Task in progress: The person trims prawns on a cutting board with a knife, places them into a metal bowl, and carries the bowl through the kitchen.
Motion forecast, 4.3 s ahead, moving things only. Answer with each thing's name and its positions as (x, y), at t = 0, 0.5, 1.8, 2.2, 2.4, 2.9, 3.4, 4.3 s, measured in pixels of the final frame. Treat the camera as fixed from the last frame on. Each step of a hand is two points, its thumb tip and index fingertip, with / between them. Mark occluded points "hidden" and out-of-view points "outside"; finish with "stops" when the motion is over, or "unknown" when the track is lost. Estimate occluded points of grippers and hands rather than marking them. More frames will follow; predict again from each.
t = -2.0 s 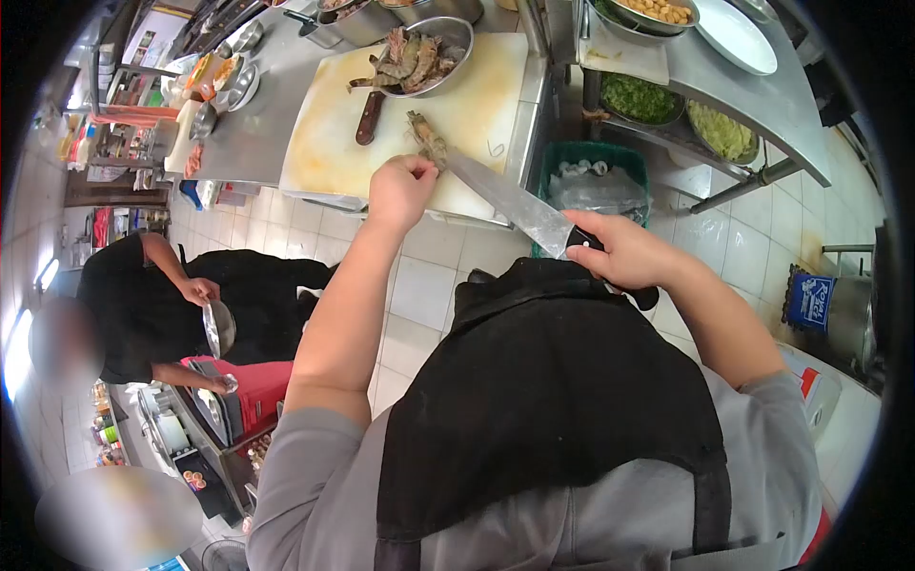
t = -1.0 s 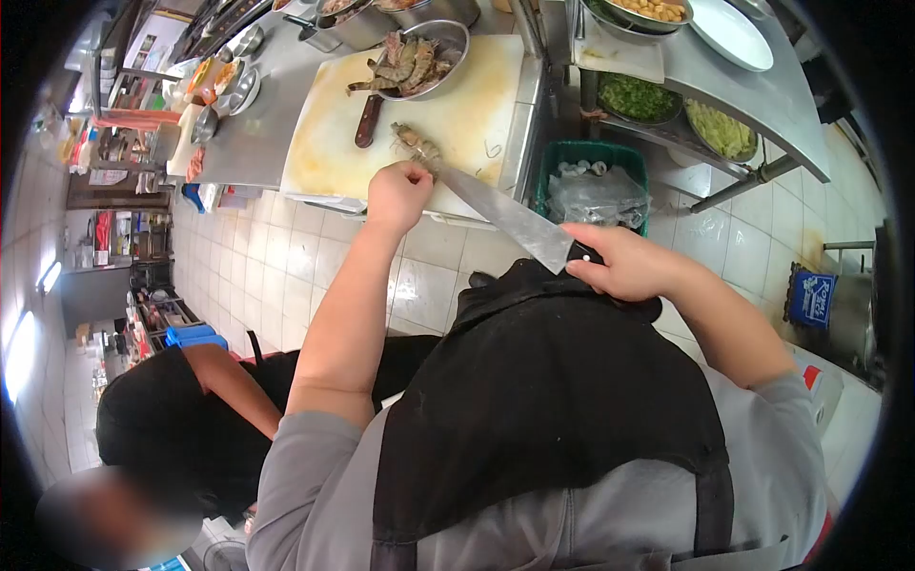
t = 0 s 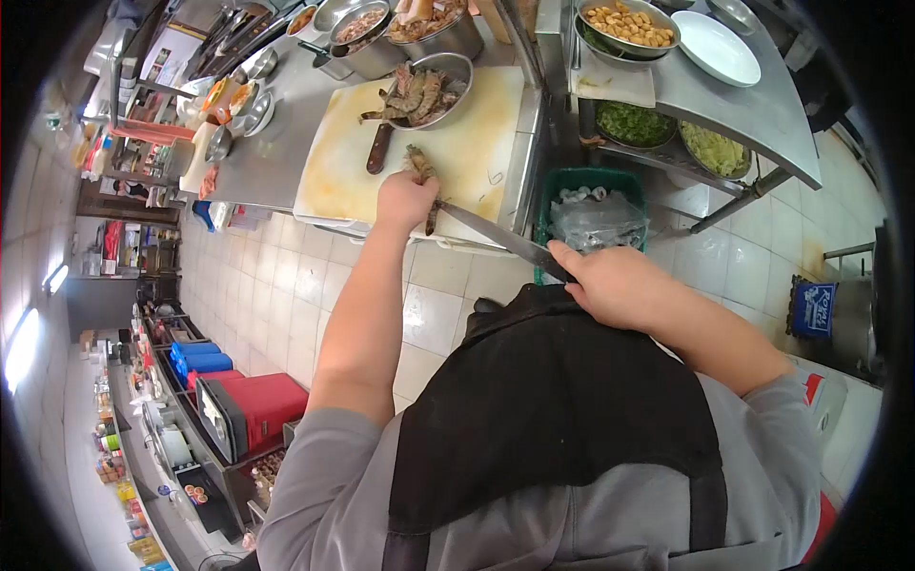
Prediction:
large chef's knife with black handle: (538, 256) (564, 244) (526, 260) (524, 259) (523, 258) (507, 224) (498, 257) (484, 269)
raw grey prawn: (425, 173) (436, 193) hidden hidden hidden hidden hidden hidden
raw grey prawn: hidden hidden hidden (424, 90) (407, 83) (420, 189) (421, 167) (426, 165)
left hand: (436, 181)/(423, 191) (437, 199)/(433, 203) (445, 103)/(449, 94) (421, 74)/(423, 64) (387, 55)/(396, 50) (417, 159)/(418, 148) (421, 191)/(410, 172) (417, 189)/(414, 177)
right hand: (575, 289)/(562, 247) (604, 289)/(598, 240) (544, 315)/(554, 262) (544, 312)/(555, 262) (545, 311)/(556, 259) (536, 262)/(539, 228) (518, 304)/(519, 269) (498, 313)/(500, 278)

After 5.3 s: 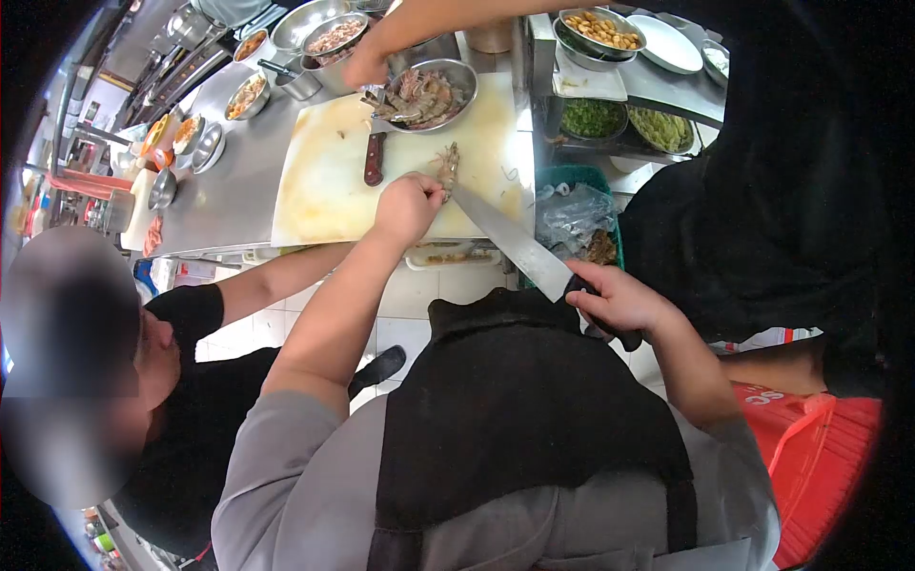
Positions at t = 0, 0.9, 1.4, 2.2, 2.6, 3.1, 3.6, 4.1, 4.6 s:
large chef's knife with black handle: (545, 268) (524, 268) (526, 271) (523, 277) (524, 282) (524, 285) (516, 278) (553, 297) (584, 293)
raw grey prawn: (448, 171) (435, 171) (431, 173) (428, 177) (422, 177) (415, 181) (417, 167) (441, 176) (435, 164)
left hand: (441, 195)/(435, 191) (428, 197)/(426, 196) (425, 201)/(423, 199) (424, 205)/(421, 205) (426, 202)/(421, 202) (421, 208)/(418, 211) (432, 187)/(414, 193) (454, 198)/(432, 196) (448, 185)/(429, 185)
right hand: (569, 298)/(554, 275) (548, 298)/(538, 267) (551, 301)/(539, 269) (551, 310)/(539, 279) (549, 309)/(536, 282) (549, 314)/(535, 286) (548, 313)/(540, 270) (582, 332)/(571, 289) (611, 332)/(603, 290)

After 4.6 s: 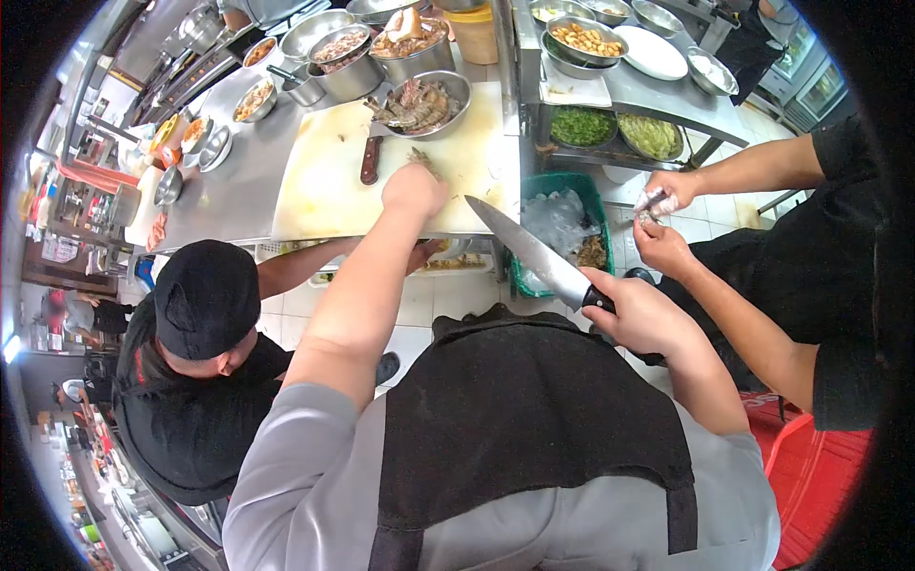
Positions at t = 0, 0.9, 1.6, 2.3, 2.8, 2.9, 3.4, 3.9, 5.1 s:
large chef's knife with black handle: (562, 278) (545, 262) (551, 270) (564, 253) (568, 273) (565, 264) (543, 264) (540, 266) (536, 263)
raw grey prawn: (426, 164) (437, 175) (451, 172) (382, 125) (388, 91) (398, 92) hidden hidden hidden
left hand: (438, 184)/(420, 185) (447, 201)/(433, 202) (437, 195)/(425, 192) (378, 136)/(370, 143) (380, 100)/(371, 103) (383, 95)/(377, 95) (433, 114)/(426, 102) (445, 110)/(445, 105) (412, 102)/(412, 96)
right hand: (589, 316)/(581, 276) (572, 292)/(566, 257) (573, 297)/(570, 262) (585, 287)/(581, 250) (591, 313)/(586, 286) (588, 307)/(586, 280) (572, 305)/(570, 271) (567, 308)/(566, 276) (569, 302)/(562, 273)

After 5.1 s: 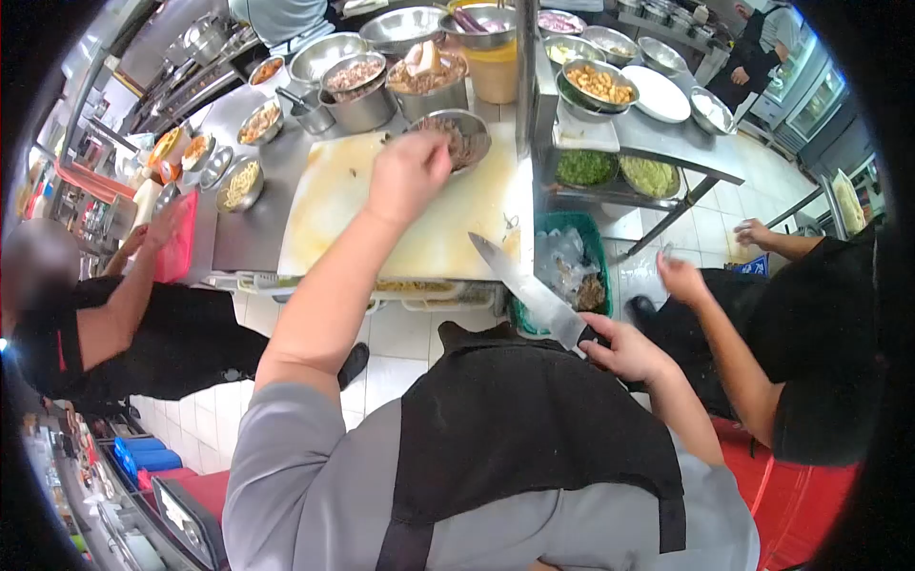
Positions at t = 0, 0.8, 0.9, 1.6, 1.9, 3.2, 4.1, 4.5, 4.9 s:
raw grey prawn: (452, 147) (430, 210) (439, 215) (446, 216) (446, 215) (457, 210) stops
left hand: (443, 150)/(443, 143) (446, 228)/(420, 219) (447, 236)/(429, 223) (441, 240)/(430, 224) (440, 239)/(431, 222) (452, 227)/(445, 227) stops
right hand: (583, 349)/(576, 320) (584, 343)/(574, 319) (582, 344)/(572, 319) (570, 330)/(559, 305) (572, 329)/(560, 303) (552, 333)/(543, 308) (560, 340)/(551, 313) (571, 330)/(560, 307) (565, 339)/(556, 318)

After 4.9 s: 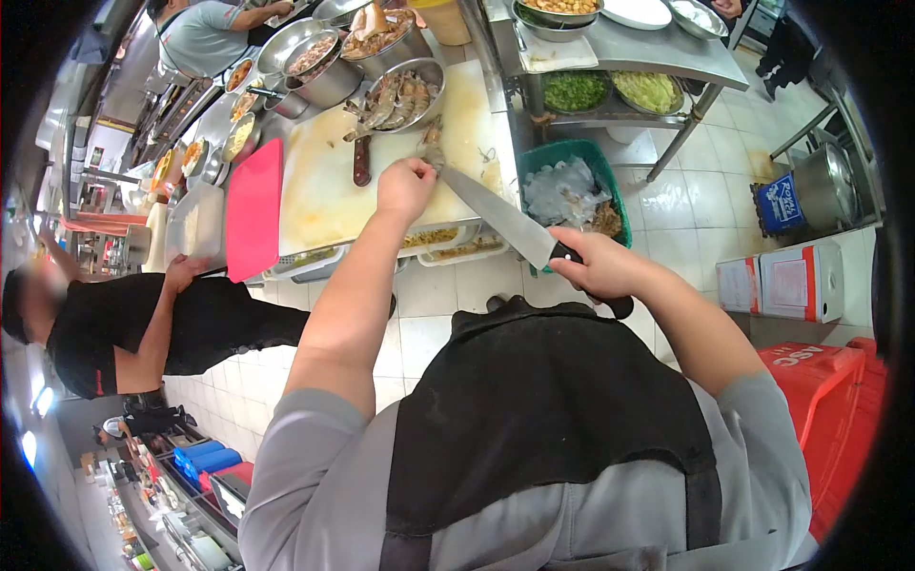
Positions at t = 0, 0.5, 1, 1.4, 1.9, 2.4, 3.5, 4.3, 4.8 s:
large chef's knife with black handle: (532, 240) (530, 248) (529, 246) (533, 257) (523, 253) (559, 247) (564, 230) (548, 244) (555, 246)
raw grey prawn: (432, 150) (433, 156) (431, 156) (432, 154) (437, 136) (444, 155) (403, 121) (439, 140) (438, 140)
left hand: (431, 173)/(425, 174) (429, 179)/(423, 181) (422, 184)/(417, 186) (431, 183)/(419, 183) (439, 160)/(424, 162) (446, 174)/(435, 179) (399, 133)/(395, 138) (442, 161)/(428, 159) (440, 157)/(427, 155)
right hand: (554, 268)/(543, 246) (552, 270)/(541, 242) (552, 273)/(543, 254) (551, 285)/(544, 255) (549, 285)/(544, 250) (586, 281)/(578, 239) (592, 263)/(588, 228) (575, 272)/(566, 240) (577, 270)/(575, 243)

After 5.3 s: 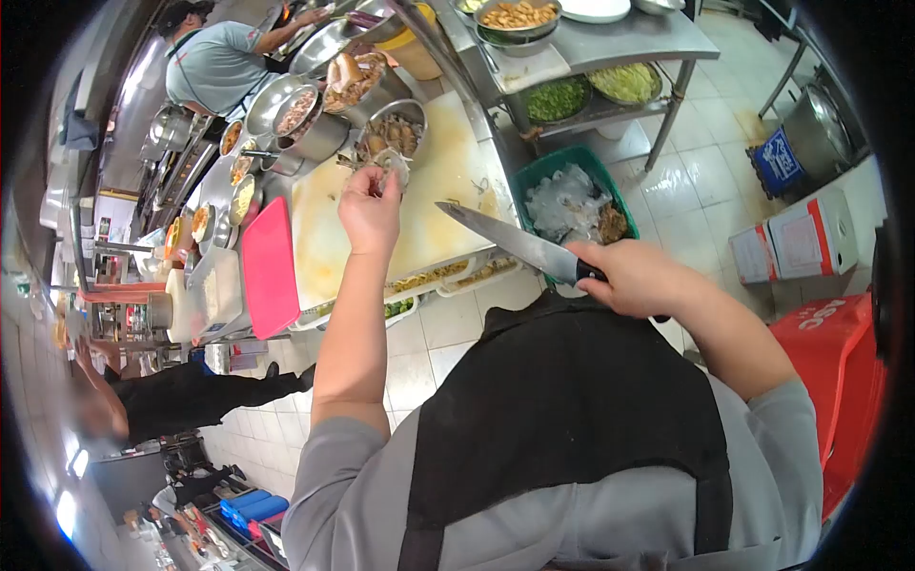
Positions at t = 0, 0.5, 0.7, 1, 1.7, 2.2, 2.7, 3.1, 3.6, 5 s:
large chef's knife with black handle: (549, 258) (545, 261) (541, 261) (540, 262) (546, 252) (578, 269) (568, 268) (568, 275) (574, 281) (569, 273)
raw grey prawn: (392, 164) (428, 176) (430, 177) (431, 178) (394, 158) (347, 145) hidden hidden hidden hidden
left hand: (395, 176)/(383, 178) (432, 203)/(424, 198) (433, 202)/(425, 198) (435, 200)/(425, 198) (398, 175)/(385, 175) (343, 148)/(334, 148) (430, 152)/(402, 139) (445, 128)/(407, 129) (446, 139)/(407, 141) (442, 137)/(404, 136)
right hand: (586, 285)/(575, 251) (576, 289)/(566, 255) (572, 286)/(564, 254) (568, 287)/(561, 253) (575, 276)/(573, 251) (617, 300)/(604, 268) (605, 305)/(598, 272) (601, 311)/(597, 275) (605, 316)/(601, 283) (603, 309)/(599, 274)

